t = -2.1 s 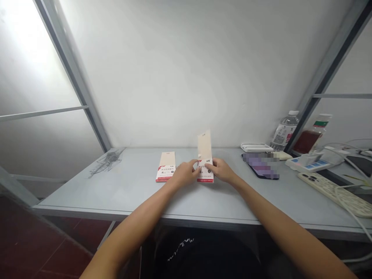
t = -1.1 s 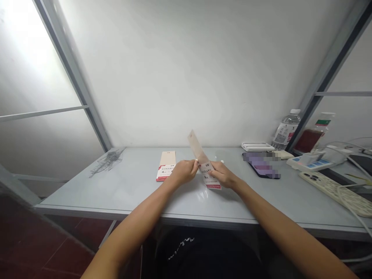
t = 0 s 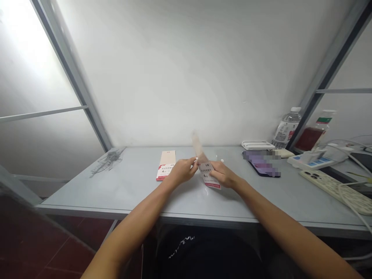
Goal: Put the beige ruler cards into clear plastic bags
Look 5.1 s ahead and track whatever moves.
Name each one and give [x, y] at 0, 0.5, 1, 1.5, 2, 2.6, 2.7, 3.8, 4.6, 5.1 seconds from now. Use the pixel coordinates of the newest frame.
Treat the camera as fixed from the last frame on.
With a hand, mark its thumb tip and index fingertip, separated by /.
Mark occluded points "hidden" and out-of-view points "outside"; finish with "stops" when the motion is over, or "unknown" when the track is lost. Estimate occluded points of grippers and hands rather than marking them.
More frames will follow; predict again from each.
beige ruler card with red-and-white label: [204, 160] [204, 161] [204, 156] [204, 154] [203, 154] [203, 156] [203, 156] hidden [173, 166] [168, 165]
clear plastic snap bag: [204, 161] [204, 162] [204, 157] [203, 155] [203, 155] [203, 154] [203, 154] [226, 164] [227, 167] [229, 167]
left hand: [197, 163]/[198, 167] [197, 163]/[195, 171] [196, 158]/[196, 162] [190, 151]/[192, 154] [192, 155]/[196, 156] [195, 156]/[197, 157] [195, 157]/[196, 158] unknown
right hand: [211, 173]/[211, 175] [212, 174]/[211, 175] [209, 169]/[205, 170] [209, 155]/[206, 152] [209, 156]/[204, 151] [209, 156]/[205, 151] [208, 156]/[204, 152] [228, 158]/[230, 158] [217, 154]/[217, 162] [225, 155]/[225, 159]

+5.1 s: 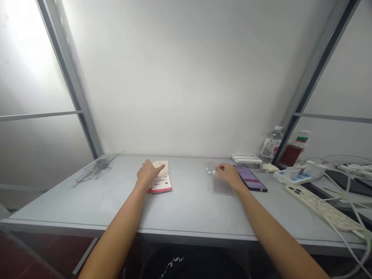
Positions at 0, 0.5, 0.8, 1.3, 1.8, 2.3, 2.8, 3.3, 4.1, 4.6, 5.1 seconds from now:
left hand: [164, 165]/[152, 165] [166, 174]/[156, 172] [165, 175]/[153, 171] [163, 174]/[152, 172] [161, 174]/[151, 173] [158, 173]/[152, 169] [157, 169]/[153, 173] [166, 173]/[158, 165] [165, 171]/[159, 166] [162, 167]/[156, 164] [161, 167]/[156, 166]
right hand: [218, 167]/[218, 171] [216, 170]/[225, 169] [215, 171]/[224, 172] [216, 172]/[223, 171] [216, 171]/[221, 173] [217, 170]/[220, 174] [221, 170]/[226, 172] [214, 171]/[223, 174] unknown

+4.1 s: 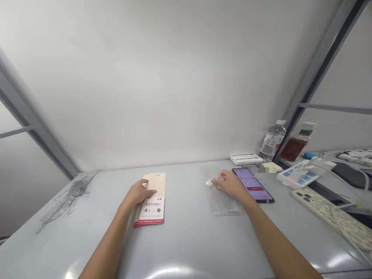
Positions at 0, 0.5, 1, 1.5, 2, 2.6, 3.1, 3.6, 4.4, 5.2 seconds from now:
beige ruler card with red-and-white label: [153, 198] [150, 196] [152, 198] [152, 200] [151, 199] [153, 193] [186, 201] [183, 198] [177, 195] [175, 192]
clear plastic snap bag: [222, 188] [223, 187] [225, 192] [224, 194] [218, 188] [219, 186] [203, 196] [200, 192] [199, 195] [196, 195]
left hand: [157, 191]/[150, 183] [152, 187]/[146, 181] [151, 188]/[146, 184] [150, 189]/[146, 185] [144, 187]/[145, 186] [150, 180]/[151, 183] [180, 184]/[181, 181] [177, 183]/[179, 180] [171, 178]/[174, 173] [169, 178]/[173, 172]

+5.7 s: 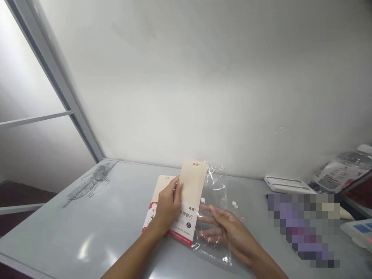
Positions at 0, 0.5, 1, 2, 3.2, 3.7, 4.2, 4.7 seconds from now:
beige ruler card with red-and-white label: [187, 201] [194, 207] [200, 209] [205, 215] [212, 205] [204, 212] [208, 227] [208, 227]
clear plastic snap bag: [212, 213] [209, 214] [211, 214] [208, 218] [212, 208] [205, 213] [208, 228] [208, 228]
left hand: [181, 185]/[185, 176] [187, 189]/[189, 180] [196, 194]/[200, 192] [198, 199]/[194, 204] [199, 199]/[205, 200] [200, 200]/[204, 207] [191, 193]/[186, 184] [170, 200]/[154, 192]
right hand: [212, 205]/[201, 206] [205, 209]/[194, 214] [209, 207]/[199, 210] [209, 206]/[202, 204] [215, 203]/[208, 199] [208, 210]/[201, 204] [217, 207]/[218, 205] [241, 209]/[255, 215]

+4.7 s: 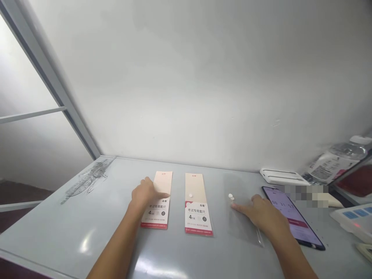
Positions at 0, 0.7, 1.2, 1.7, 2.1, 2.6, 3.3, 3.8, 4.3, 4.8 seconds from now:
beige ruler card with red-and-white label: [159, 198] [158, 190] [200, 222] [191, 204] [189, 200] [187, 200] [186, 199] [191, 201] [198, 208] [207, 207]
clear plastic snap bag: [242, 208] [242, 208] [219, 198] [223, 197] [218, 203] [214, 201] [213, 207] [211, 207] [205, 210] [207, 209]
left hand: [168, 194]/[152, 187] [160, 177]/[156, 181] [200, 199]/[203, 202] [190, 185]/[193, 185] [188, 185]/[188, 189] [186, 183]/[187, 187] [184, 181]/[186, 185] [187, 185]/[191, 183] [192, 188]/[198, 184] [200, 202]/[193, 210]
right hand: [237, 201]/[250, 206] [249, 195]/[248, 198] [226, 192]/[224, 180] [227, 190]/[221, 181] [228, 188]/[215, 184] [222, 190]/[211, 189] [215, 197]/[205, 194] [209, 202]/[201, 197] [203, 206]/[193, 208] [206, 205]/[200, 203]

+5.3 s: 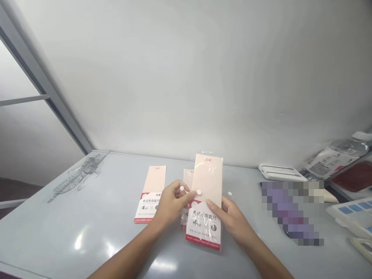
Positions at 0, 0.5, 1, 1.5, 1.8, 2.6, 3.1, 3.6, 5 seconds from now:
beige ruler card with red-and-white label: [206, 201] [203, 206] [201, 209] [200, 207] [196, 199] [196, 203] stops
clear plastic snap bag: [206, 202] [203, 207] [201, 210] [200, 208] [197, 198] [197, 203] stops
beige ruler card with red-and-white label: [152, 193] [152, 193] [152, 193] [152, 193] [152, 193] [154, 196] [151, 195] [186, 220] [185, 202]
clear plastic snap bag: [242, 207] [242, 207] [242, 207] [242, 207] [242, 207] [238, 208] [239, 201] [217, 199] [212, 205]
left hand: [196, 191]/[189, 197] [199, 193]/[200, 202] [198, 194]/[198, 203] [197, 193]/[198, 202] [186, 184]/[182, 178] [165, 193]/[150, 184] [158, 190]/[145, 185] [189, 188]/[194, 192] [184, 180]/[186, 182]
right hand: [209, 198]/[201, 198] [207, 204]/[198, 201] [205, 206]/[197, 203] [202, 205]/[196, 203] [209, 200]/[206, 201] [229, 201]/[245, 193] [236, 186]/[235, 185] [223, 194]/[222, 175] [220, 194]/[204, 192]

